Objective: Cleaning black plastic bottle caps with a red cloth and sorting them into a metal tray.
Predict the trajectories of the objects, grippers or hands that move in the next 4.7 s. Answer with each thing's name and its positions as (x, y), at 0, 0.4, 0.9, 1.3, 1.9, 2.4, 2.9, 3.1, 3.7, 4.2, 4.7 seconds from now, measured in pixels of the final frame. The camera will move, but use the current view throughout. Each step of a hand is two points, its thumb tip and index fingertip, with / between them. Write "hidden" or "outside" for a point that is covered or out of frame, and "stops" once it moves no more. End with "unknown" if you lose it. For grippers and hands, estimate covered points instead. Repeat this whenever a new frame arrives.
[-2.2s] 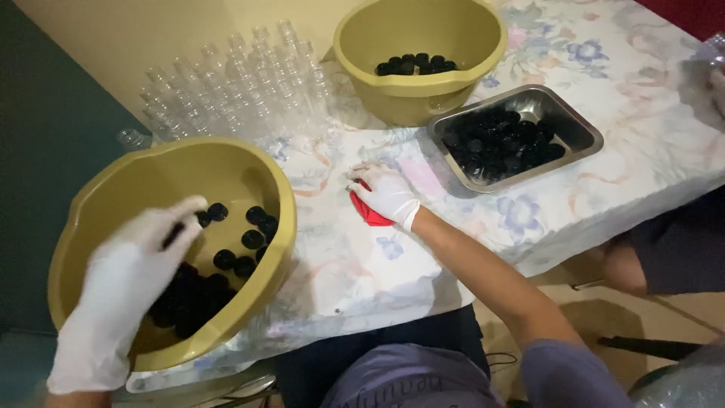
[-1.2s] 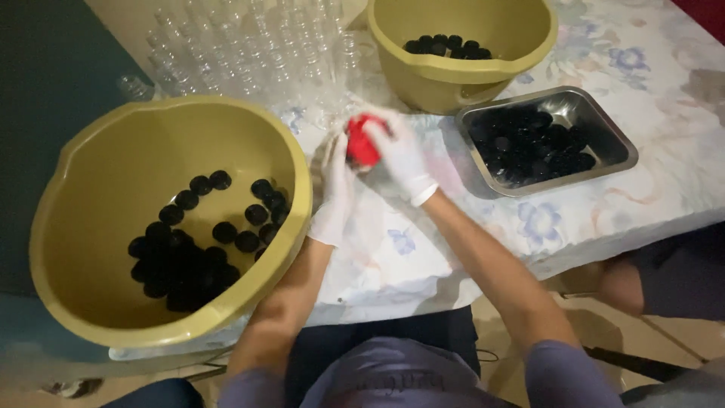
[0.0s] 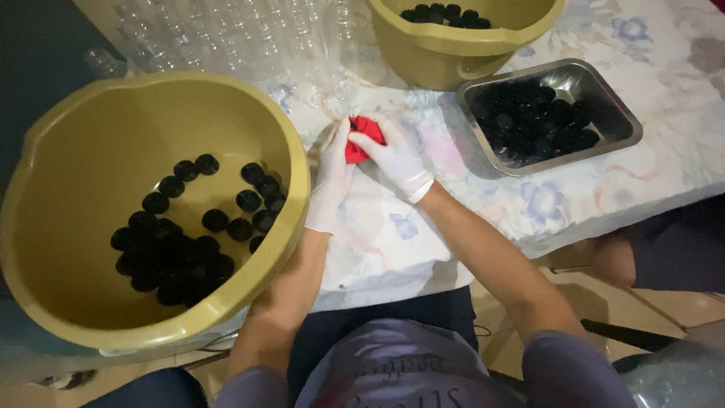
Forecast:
red cloth: (362, 139) (360, 147) (362, 148) (362, 153) (369, 149) (362, 155) (379, 137) (380, 141) (381, 144) (394, 121) (366, 143)
black plastic bottle cap: (352, 124) (350, 132) hidden hidden hidden (350, 141) (358, 138) (362, 137) (362, 143) (355, 135) (348, 134)
left hand: (347, 117)/(354, 112) (344, 120)/(355, 125) (350, 114)/(360, 111) (349, 115)/(364, 113) (358, 117)/(366, 115) (347, 116)/(368, 112) (367, 128)/(371, 116) (374, 133)/(369, 112) (379, 136)/(369, 115) (372, 128)/(367, 113) (366, 122)/(350, 109)
right hand: (340, 136)/(350, 119) (338, 144)/(349, 122) (341, 136)/(347, 130) (340, 149)/(347, 135) (354, 136)/(358, 138) (341, 161)/(352, 136) (372, 112)/(376, 141) (373, 121)/(372, 138) (367, 132)/(365, 142) (398, 96)/(398, 100) (373, 111)/(367, 107)

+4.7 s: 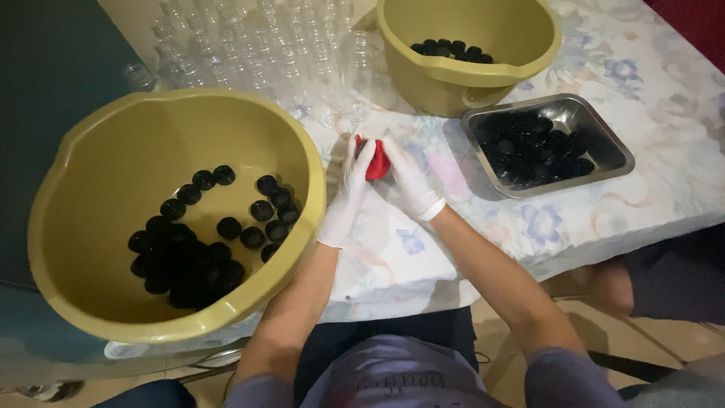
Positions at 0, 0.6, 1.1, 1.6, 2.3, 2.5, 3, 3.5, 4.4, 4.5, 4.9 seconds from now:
red cloth: (376, 160) (384, 170) (387, 172) (381, 165) (393, 158) (389, 153) (394, 148) (386, 161) (394, 173) (388, 174) (377, 170)
black plastic bottle cap: (359, 151) (372, 156) (375, 160) (368, 149) (383, 142) (372, 141) (376, 137) (374, 151) (386, 146) (383, 143) (378, 145)
left hand: (377, 140)/(362, 128) (388, 155)/(372, 120) (392, 162)/(378, 120) (325, 134)/(356, 126) (382, 141)/(385, 136) (366, 135)/(373, 130) (377, 141)/(377, 125) (375, 142)/(376, 130) (394, 151)/(388, 132) (386, 149)/(381, 135) (376, 142)/(378, 141)
right hand: (385, 130)/(378, 127) (381, 142)/(378, 141) (382, 143)/(381, 143) (376, 146)/(376, 134) (382, 144)/(389, 134) (378, 140)/(376, 129) (380, 146)/(386, 138) (376, 154)/(371, 153) (387, 134)/(381, 135) (380, 134)/(375, 137) (358, 166)/(370, 151)

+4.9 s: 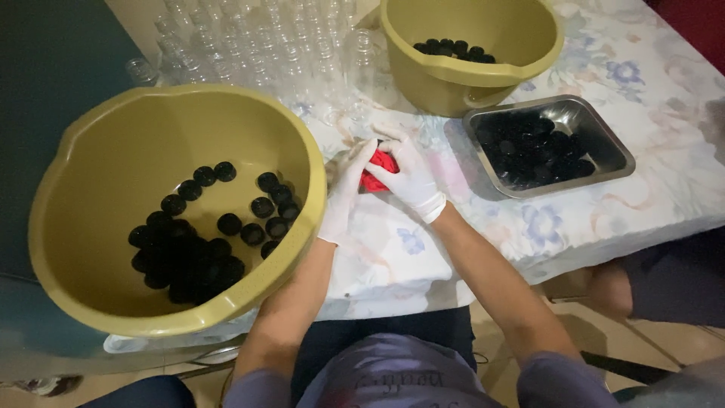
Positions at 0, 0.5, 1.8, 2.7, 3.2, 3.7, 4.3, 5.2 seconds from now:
red cloth: (378, 170) (390, 163) (382, 171) (387, 170) (376, 174) (390, 158) (384, 165) (381, 147)
left hand: (378, 143)/(380, 142) (386, 143)/(385, 137) (376, 135)/(386, 135) (388, 143)/(378, 140) (365, 120)/(372, 144) (378, 138)/(380, 134) (380, 133)/(378, 137) (374, 137)/(376, 135)
right hand: (360, 166)/(372, 151) (389, 131)/(387, 150) (373, 149)/(377, 152) (383, 133)/(384, 153) (359, 165)/(369, 152) (391, 135)/(385, 137) (377, 142)/(377, 141) (374, 151)/(373, 138)

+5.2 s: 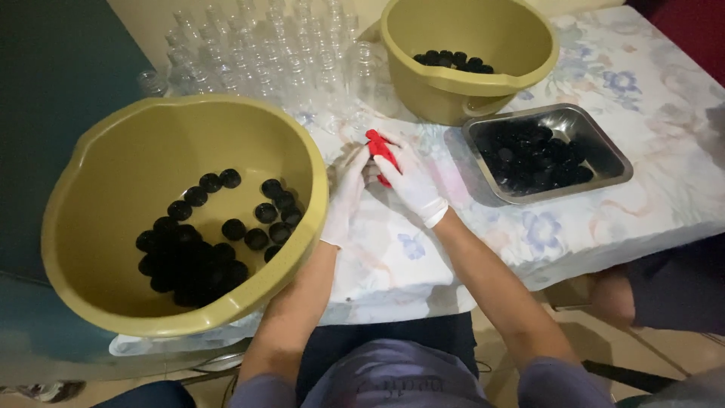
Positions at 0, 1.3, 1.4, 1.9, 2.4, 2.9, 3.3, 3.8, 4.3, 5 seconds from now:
red cloth: (381, 154) (395, 160) (397, 159) (386, 177) (399, 171) (399, 166) (396, 175) (401, 179) (400, 178) (392, 175)
black plastic bottle cap: hidden (392, 166) (389, 155) (375, 153) (386, 155) (383, 157) (385, 158) (391, 161) (387, 164) (382, 150)
left hand: (374, 144)/(376, 143) (400, 179)/(393, 155) (397, 163)/(388, 145) (370, 146)/(371, 147) (386, 159)/(382, 149) (390, 162)/(382, 148) (392, 163)/(384, 142) (391, 166)/(387, 140) (394, 176)/(390, 140) (386, 154)/(379, 133)
right hand: (374, 158)/(373, 146) (387, 142)/(383, 134) (394, 136)/(390, 131) (368, 168)/(371, 156) (389, 138)/(387, 152) (390, 140)/(392, 132) (393, 142)/(386, 134) (398, 141)/(390, 136) (384, 151)/(386, 135) (381, 145)/(383, 134)

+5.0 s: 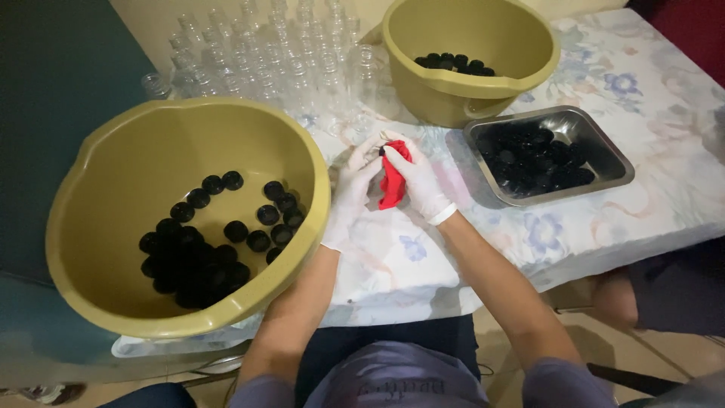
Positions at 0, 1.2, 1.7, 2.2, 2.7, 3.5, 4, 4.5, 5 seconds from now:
red cloth: (393, 177) (386, 184) (390, 180) (382, 185) (385, 185) (376, 179) (381, 181) (379, 180) (376, 178)
black plastic bottle cap: (383, 152) (377, 157) (379, 158) (368, 158) (374, 156) hidden hidden hidden hidden
left hand: (387, 156)/(380, 135) (377, 148)/(373, 144) (380, 150)/(374, 144) (363, 140)/(364, 145) (370, 144)/(371, 146) (374, 148)/(372, 148) (382, 151)/(379, 149) (384, 154)/(380, 149) (374, 149)/(374, 144)
right hand: (382, 147)/(384, 136) (377, 150)/(370, 143) (384, 152)/(392, 149) (362, 178)/(366, 158) (369, 174)/(374, 162) (366, 169)/(369, 158) (370, 175)/(379, 163) (369, 177)/(377, 164) (364, 173)/(367, 157)

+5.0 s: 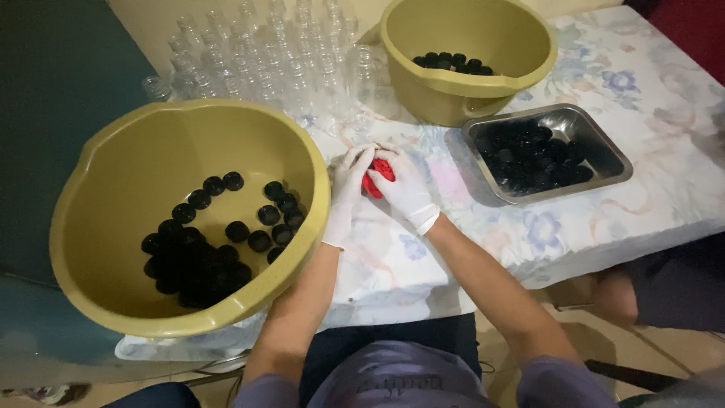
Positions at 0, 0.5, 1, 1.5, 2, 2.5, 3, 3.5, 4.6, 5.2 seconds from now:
red cloth: (376, 178) (374, 178) (375, 178) (382, 170) (387, 173) (389, 165) (395, 174) (416, 113) (378, 184) (376, 183)
black plastic bottle cap: hidden hidden (365, 155) (380, 155) (375, 155) (369, 156) (386, 153) hidden hidden hidden
left hand: (374, 149)/(374, 144) (373, 147)/(375, 146) (361, 139)/(364, 142) (373, 150)/(371, 143) (383, 155)/(377, 147) (365, 139)/(364, 147) (354, 140)/(377, 141) (361, 146)/(386, 145) (454, 370)/(473, 340) (276, 259)/(288, 241)
right hand: (364, 173)/(367, 157) (361, 175)/(362, 160) (366, 170)/(369, 158) (377, 166)/(374, 140) (379, 165)/(371, 148) (392, 149)/(383, 140) (384, 153)/(386, 147) (420, 86)/(405, 85) (385, 152)/(375, 150) (383, 150)/(373, 150)

